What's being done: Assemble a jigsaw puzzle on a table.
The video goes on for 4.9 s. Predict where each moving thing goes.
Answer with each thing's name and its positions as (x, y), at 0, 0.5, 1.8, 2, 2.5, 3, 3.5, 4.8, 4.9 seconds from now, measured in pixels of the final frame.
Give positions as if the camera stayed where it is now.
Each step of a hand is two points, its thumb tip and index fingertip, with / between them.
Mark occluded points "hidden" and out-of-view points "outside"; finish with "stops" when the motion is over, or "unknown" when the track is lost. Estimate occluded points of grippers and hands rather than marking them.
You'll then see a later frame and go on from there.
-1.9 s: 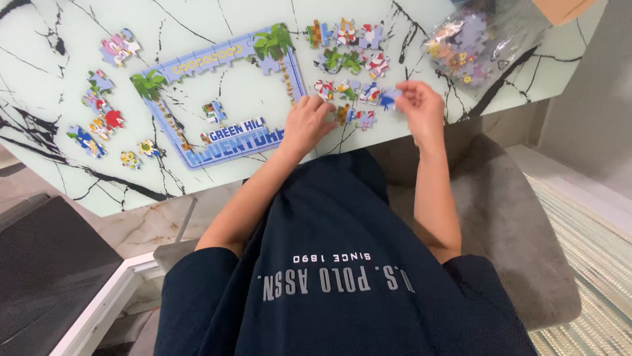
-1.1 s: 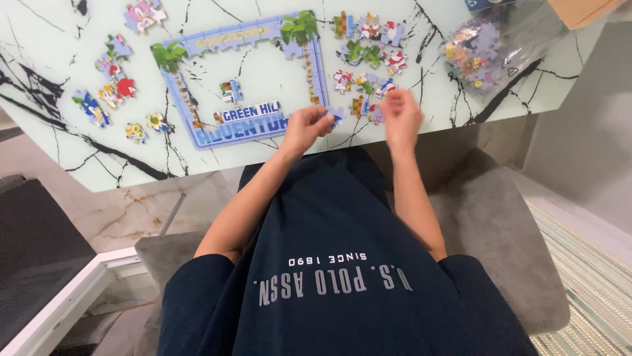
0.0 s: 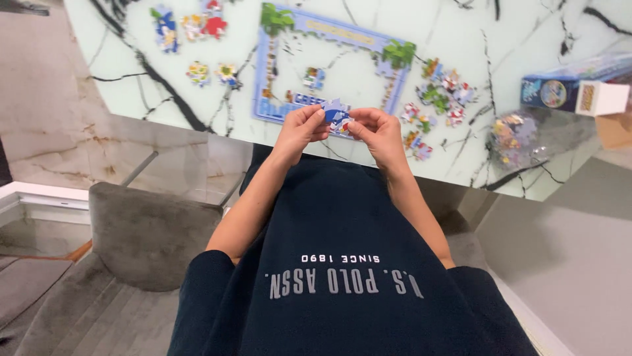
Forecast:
puzzle piece with Sonic's blue quills: (335, 112) (271, 94) hidden hidden (176, 60) (175, 36) hidden (333, 87) (332, 89)
puzzle piece with Sonic's legs and red shoe: (343, 126) (222, 88) hidden hidden hidden hidden hidden hidden hidden
puzzle piece with Sonic's ear and green leaves: (163, 19) (163, 19) (163, 19) (163, 19) (163, 19) (187, 29) (372, 58) stops
puzzle piece with Sonic's face and torso: (168, 40) (168, 40) (176, 43) (183, 41) (233, 72) (306, 101) (376, 84) (368, 84) (368, 84)
left hand: (321, 112)/(329, 110) (269, 92)/(274, 92) (188, 80)/(185, 44) (186, 79)/(183, 41) (171, 43)/(171, 46) (195, 43)/(172, 30) (365, 59)/(364, 53) (347, 92)/(342, 77) (344, 94)/(341, 79)
right hand: (349, 123)/(350, 114) (291, 101)/(290, 92) (190, 34)/(200, 40) (195, 35)/(203, 42) (245, 60)/(249, 67) (313, 88)/(313, 86) (380, 90)/(385, 77) (379, 71)/(389, 71) (371, 64)/(387, 63)

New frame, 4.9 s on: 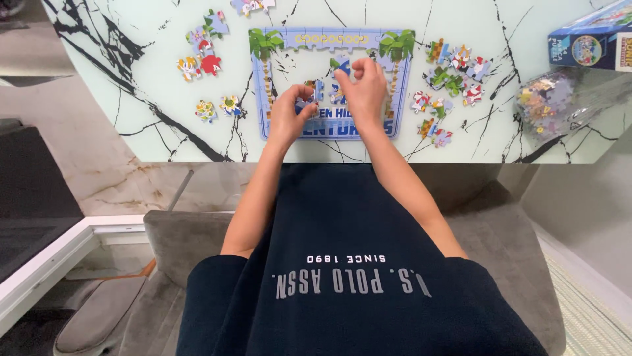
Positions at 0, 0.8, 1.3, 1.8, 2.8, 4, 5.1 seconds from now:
puzzle piece with Sonic's blue quills: (302, 104) hidden hidden hidden hidden hidden (290, 112)
puzzle piece with Sonic's ear and green leaves: (341, 66) (314, 62) (314, 62) (317, 56) stops
puzzle piece with Sonic's face and torso: (338, 94) hidden hidden (340, 96) (320, 89) (319, 75) (319, 74)
puzzle piece with cliff and waterfall: (314, 90) (314, 90) (314, 90) (314, 90) hidden (256, 96) hidden
left hand: (315, 108)/(309, 93) (301, 114)/(309, 98) (299, 114)/(309, 101) (297, 115)/(304, 99) (301, 98)/(295, 87) (253, 91)/(250, 84) (281, 94)/(285, 84)
right hand: (338, 73)/(355, 70) (319, 62)/(323, 63) (318, 60)/(330, 66) (347, 97)/(359, 83) (332, 83)/(333, 75) (328, 65)/(343, 63) (330, 99)/(325, 97)

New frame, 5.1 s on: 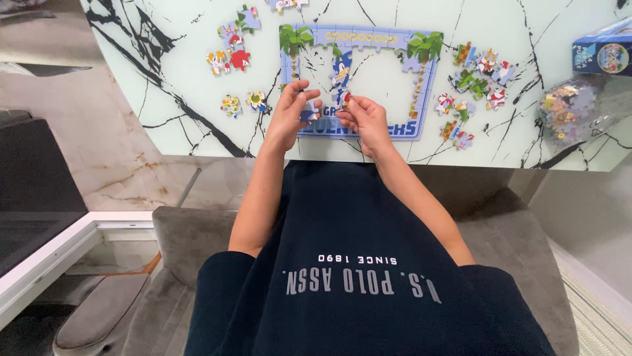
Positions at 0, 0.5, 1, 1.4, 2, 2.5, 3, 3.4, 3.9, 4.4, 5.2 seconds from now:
puzzle piece with Sonic's blue quills: (311, 112) (326, 106) (327, 104) hidden hidden hidden hidden hidden hidden (335, 100) (357, 70)
left hand: (304, 94)/(307, 84) (320, 104)/(326, 87) (319, 100)/(331, 88) (316, 100)/(330, 87) (322, 99)/(334, 88) (320, 101)/(332, 91) (333, 143)/(337, 109) (335, 137)/(336, 105) (341, 122)/(337, 92) (327, 102)/(335, 85) (332, 107)/(339, 84)
right hand: (351, 100)/(345, 99) (347, 98)/(348, 98) (345, 97)/(352, 99) (344, 90)/(351, 94) (347, 85)/(352, 94) (345, 89)/(353, 96) (346, 96)/(356, 99) (347, 95)/(354, 97) (346, 84)/(356, 87) (343, 103)/(342, 95) (363, 74)/(368, 64)

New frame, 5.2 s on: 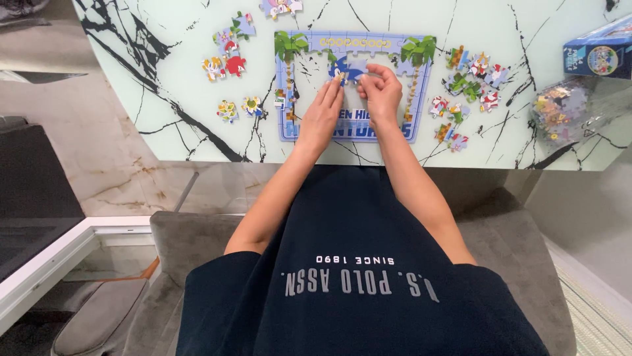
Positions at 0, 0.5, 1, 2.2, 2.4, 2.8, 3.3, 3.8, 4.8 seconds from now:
puzzle piece with cliff and waterfall: (284, 99) (284, 99) (284, 99) (349, 110) (358, 101) (378, 97) (412, 112) (401, 117) (388, 110)
left hand: (332, 109)/(339, 86) (331, 109)/(337, 89) (335, 105)/(339, 90) (339, 117)/(335, 109) (329, 122)/(333, 108) (325, 127)/(330, 110) (330, 131)/(339, 112) (367, 132)/(376, 118) (385, 110)/(378, 99)
right hand: (363, 76)/(367, 66) (361, 66)/(377, 65) (354, 76)/(354, 57) (357, 116)/(354, 111) (362, 108)/(362, 102) (382, 104)/(385, 100) (419, 115)/(421, 113) (408, 122)/(409, 118) (410, 123)/(416, 104)

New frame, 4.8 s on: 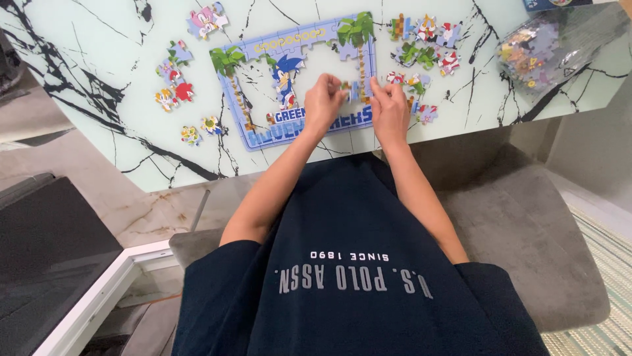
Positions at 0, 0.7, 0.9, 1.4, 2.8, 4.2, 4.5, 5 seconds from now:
puzzle piece with cliff and waterfall: (351, 91) (351, 104) (344, 102) (344, 105) (349, 90) (323, 88) (321, 90) (338, 93)
left hand: (345, 93)/(335, 83) (346, 107)/(335, 100) (338, 106)/(327, 100) (336, 108)/(326, 105) (309, 113)/(303, 99) (315, 136)/(321, 118) stops
right hand: (373, 100)/(371, 78) (372, 99)/(371, 77) (372, 98)/(371, 78) (373, 97)/(372, 78) (349, 101)/(356, 80) (324, 91)/(320, 84) (318, 93)/(316, 86) (333, 92)/(334, 86)

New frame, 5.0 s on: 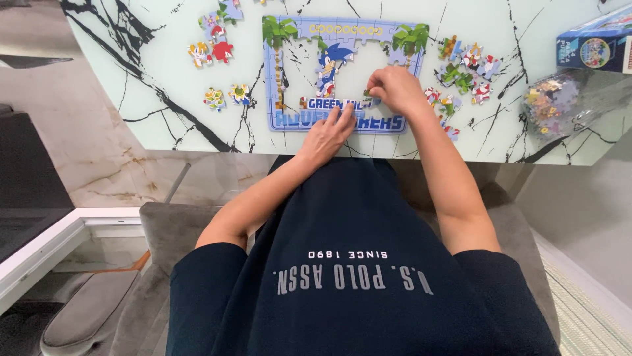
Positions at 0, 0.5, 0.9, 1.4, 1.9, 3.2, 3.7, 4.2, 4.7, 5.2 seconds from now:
puzzle piece with yellow fox Tails: (200, 54) (200, 54) (200, 54) (200, 54) (200, 54) (200, 54) (200, 54) (200, 54) (195, 48) (184, 60)
left hand: (343, 129)/(350, 116) (342, 130)/(351, 115) (342, 130)/(350, 116) (342, 130)/(350, 115) (342, 130)/(351, 114) (340, 129)/(350, 114) (236, 117)/(231, 106) (200, 107)/(198, 96) (189, 68)/(162, 39) (181, 76)/(158, 49)
right hand: (371, 92)/(373, 87) (376, 89)/(379, 86) (373, 84)/(376, 79) (379, 80)/(382, 77) (378, 104)/(383, 79) (376, 100)/(388, 79) (311, 124)/(317, 113) (259, 119)/(263, 109) (247, 128)/(250, 118) (248, 130)/(252, 120)

